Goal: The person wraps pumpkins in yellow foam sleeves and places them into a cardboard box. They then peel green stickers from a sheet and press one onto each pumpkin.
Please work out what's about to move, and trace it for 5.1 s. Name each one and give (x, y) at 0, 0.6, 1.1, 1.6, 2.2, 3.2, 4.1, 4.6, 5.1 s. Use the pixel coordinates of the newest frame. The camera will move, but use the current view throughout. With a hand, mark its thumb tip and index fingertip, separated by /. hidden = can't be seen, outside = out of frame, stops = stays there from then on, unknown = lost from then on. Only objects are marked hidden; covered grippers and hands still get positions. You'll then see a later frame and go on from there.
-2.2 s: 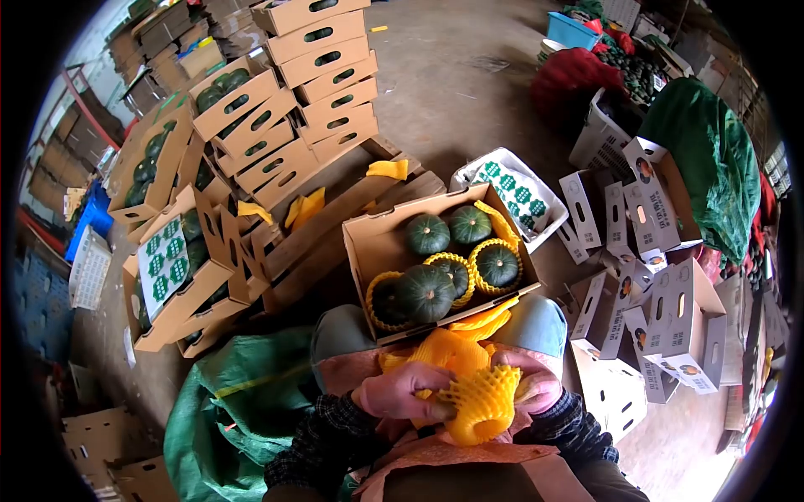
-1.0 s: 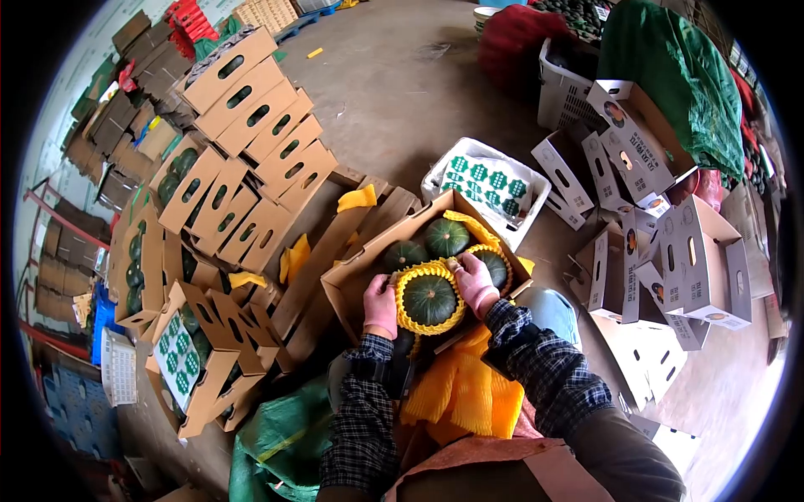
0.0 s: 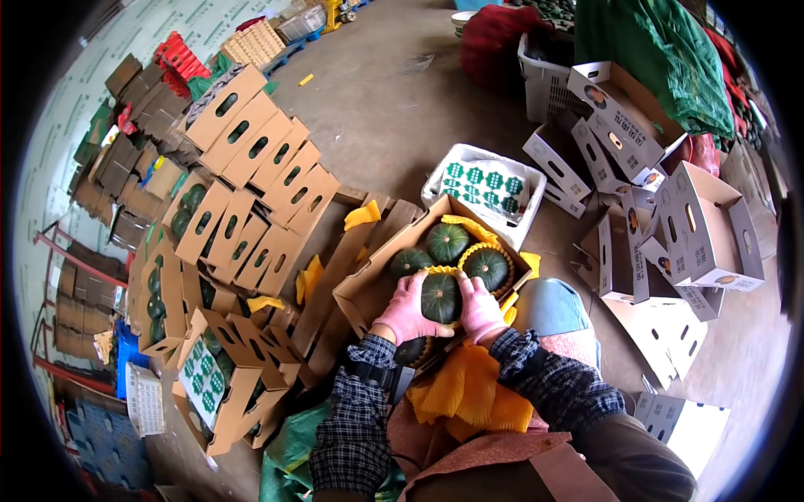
dark green pumpkin: (440, 299) (359, 293) (380, 302) stops
dark green pumpkin: (411, 265) (411, 265) (411, 265) (414, 262) (424, 327) (424, 327) (424, 327) (440, 301) (437, 299)
yellow foam sleeve: (440, 296) (360, 293) (381, 302) stops
yellow foam sleeve: hidden hidden hidden (449, 388) (453, 419) (479, 408) (435, 350) (438, 296) (437, 299)
left hand: (446, 329)/(423, 265) (352, 319)/(348, 265) (376, 329)/(365, 279) (454, 412)/(433, 397) (442, 422)/(432, 415) (473, 413)/(461, 407) (401, 348)/(398, 342) (403, 284)/(404, 288) (423, 298)/(421, 277)
right hand: (463, 299)/(459, 269) (385, 282)/(383, 273) (396, 299)/(397, 288) (411, 283)/(389, 250) (444, 443)/(466, 410) (463, 401)/(451, 385) (454, 333)/(455, 325) (443, 262)/(446, 259) (458, 297)/(454, 282)

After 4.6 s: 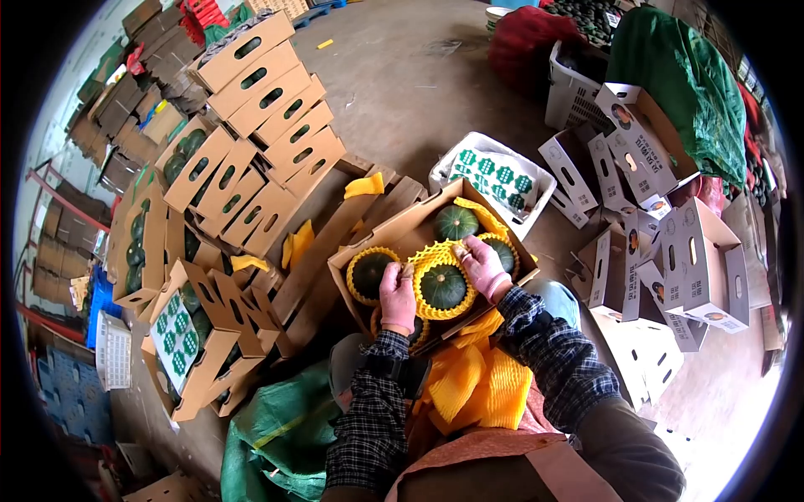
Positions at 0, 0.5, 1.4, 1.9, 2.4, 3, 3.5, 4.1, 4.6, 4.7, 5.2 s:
dark green pumpkin: (442, 286) (442, 284) (432, 216) (413, 248) stops
dark green pumpkin: (455, 223) (455, 223) (455, 223) (455, 223) (457, 219) (426, 317) stops
yellow foam sleeve: (441, 280) (442, 284) (421, 215) (409, 251) (419, 247) stops
yellow foam sleeve: (484, 216) (484, 216) (484, 216) (484, 216) (484, 216) (484, 216) (465, 219) (451, 280) (463, 319) (459, 329) (474, 373)
left hand: (408, 262)/(407, 266) (429, 280)/(431, 258) (395, 252)/(384, 237) (400, 279)/(381, 248) (472, 370)/(449, 368) (452, 405)/(434, 390) (480, 352)/(462, 338) (475, 337)/(458, 311) (462, 347)/(465, 326) (456, 353)/(458, 333) (446, 387)/(450, 368)
right hand: (452, 246)/(456, 244) (465, 285)/(463, 268) (416, 239)/(441, 176) (403, 277)/(395, 228) (458, 242)/(431, 213) (443, 267)/(449, 246) (479, 226)/(482, 213) (456, 286)/(461, 273) (459, 366)/(473, 303) (465, 363)/(465, 312) (481, 382)/(474, 380)

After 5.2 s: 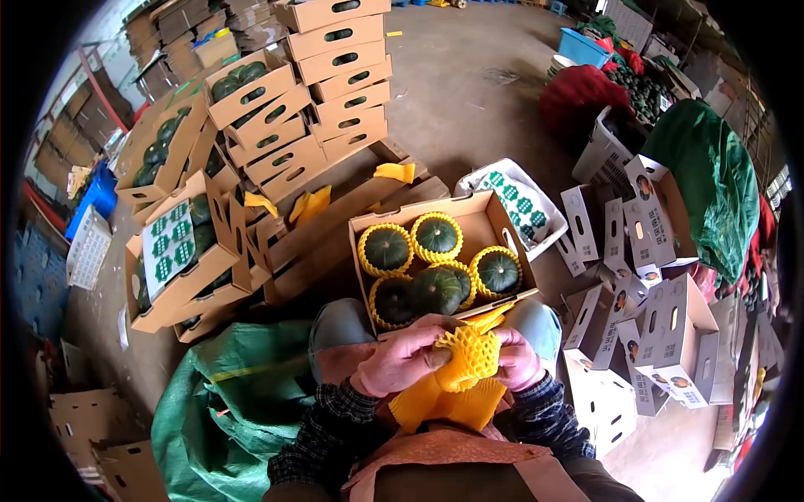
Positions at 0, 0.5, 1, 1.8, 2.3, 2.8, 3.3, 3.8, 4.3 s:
dark green pumpkin: (435, 291) (435, 291) (435, 291) (451, 277) (460, 273) (478, 210) (479, 218) (479, 225) (479, 225)
yellow foam sleeve: (469, 354) (468, 386) (432, 302) (450, 280) (459, 271) (468, 210) (473, 218) (478, 228) (478, 228)
left hand: (448, 354)/(457, 336) (445, 393)/(458, 374) (409, 291)/(406, 284) (432, 250)/(421, 236) (463, 297)/(448, 241) (465, 240)/(454, 207) (466, 232)/(448, 197) (570, 318)/(561, 305) (572, 322)/(570, 320)
right hand: (474, 363)/(471, 358) (471, 365)/(468, 356) (460, 288)/(462, 285) (479, 253)/(485, 251) (473, 281)/(484, 256) (473, 231)/(484, 183) (470, 231)/(477, 189) (595, 138)/(572, 133) (489, 204)/(496, 196)

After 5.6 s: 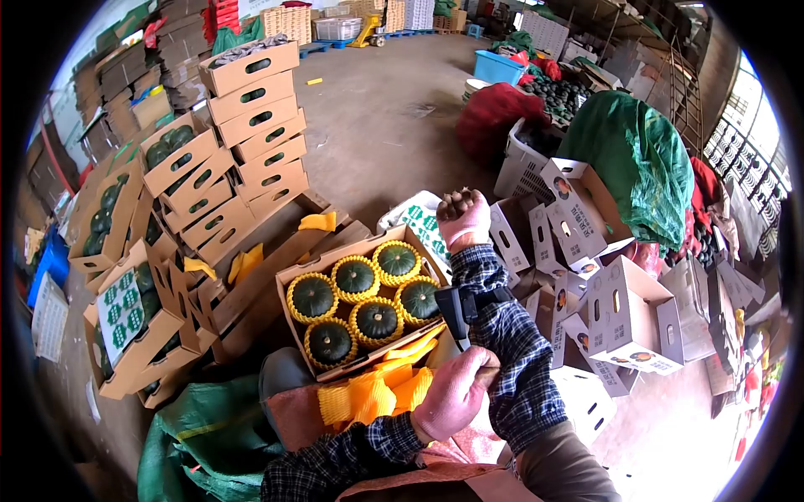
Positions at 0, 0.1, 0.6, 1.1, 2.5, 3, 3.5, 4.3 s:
left hand: (491, 367)/(492, 368) (496, 379)/(498, 379) (498, 393)/(502, 386) (434, 314)/(426, 301) (426, 328)/(438, 297) (419, 332)/(429, 291) (331, 219)/(349, 218) (322, 188)/(319, 184)
right hand: (474, 184)/(463, 186) (476, 182)/(463, 184) (487, 189)/(476, 183) (452, 203)/(435, 204) (399, 214)/(371, 217) (388, 238)/(348, 252) (410, 240)/(393, 235) (256, 352)/(280, 342)

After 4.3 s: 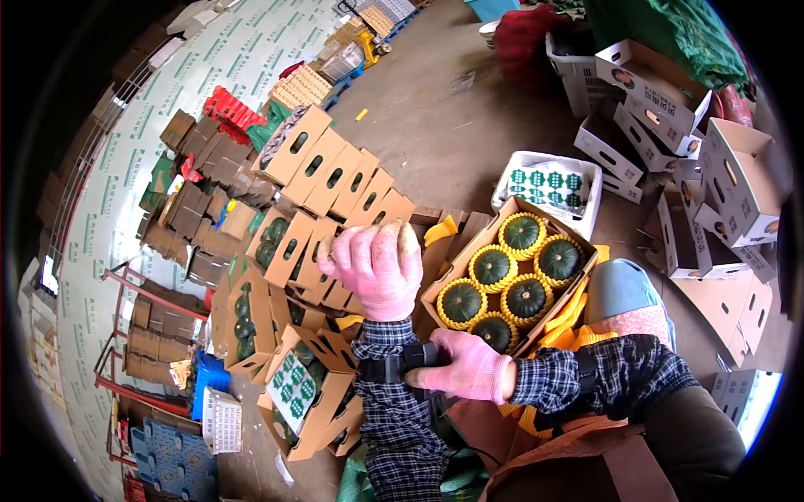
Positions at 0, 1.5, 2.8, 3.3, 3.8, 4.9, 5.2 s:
white sheet of green stickers: (548, 186) (548, 186) (537, 182) (500, 173) (489, 380) (486, 389) (503, 389)
green sticker: hidden hidden hidden hidden (468, 345) (483, 333) (459, 297)
left hand: (400, 223)/(395, 222) (488, 327)/(473, 311) (487, 327)/(474, 314) (500, 313)/(479, 295) (462, 365)/(468, 357) (472, 348)/(485, 342) (477, 371)/(493, 364)
right hand: (408, 379)/(429, 362) (566, 203)/(568, 181) (547, 203)/(548, 202) (521, 195)/(524, 187) (475, 338)/(451, 311) (491, 357)/(470, 362) (454, 285)/(439, 279)

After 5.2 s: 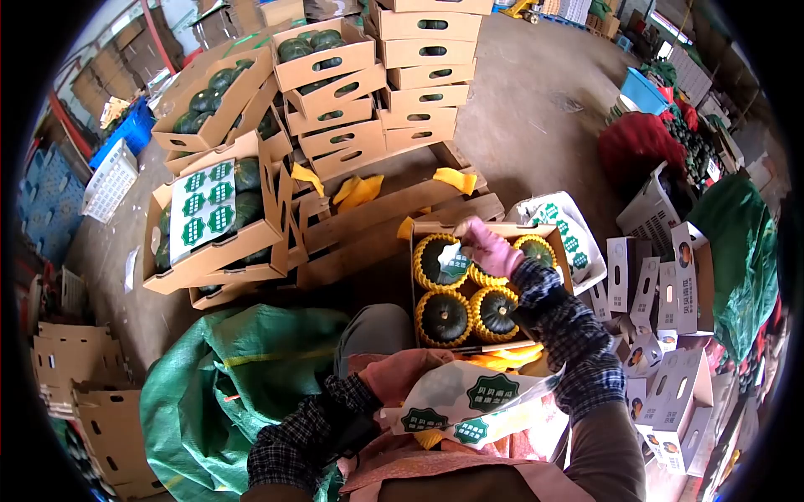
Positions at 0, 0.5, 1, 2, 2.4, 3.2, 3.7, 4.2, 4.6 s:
white sheet of green stickers: (471, 402) (464, 374) (462, 396) (476, 433) (476, 431) (482, 402) (477, 410) (479, 411) (465, 375)
green sticker: hidden hidden hidden hidden hidden (505, 395) (519, 317) (501, 305) (512, 310)
left hand: (445, 359)/(464, 364) (433, 345)/(440, 350) (452, 358)/(454, 355) (450, 404)/(449, 399) (451, 396)/(449, 394) (449, 339)/(446, 337) (442, 367)/(433, 368) (446, 374)/(440, 372) (419, 309)/(417, 313)
right hand: (462, 248)/(457, 231) (453, 257)/(444, 240) (507, 391)/(496, 377) (440, 320)/(434, 304) (453, 310)/(444, 285) (542, 394)/(538, 392) (523, 307)/(513, 278) (496, 312)/(487, 279) (519, 304)/(516, 265)

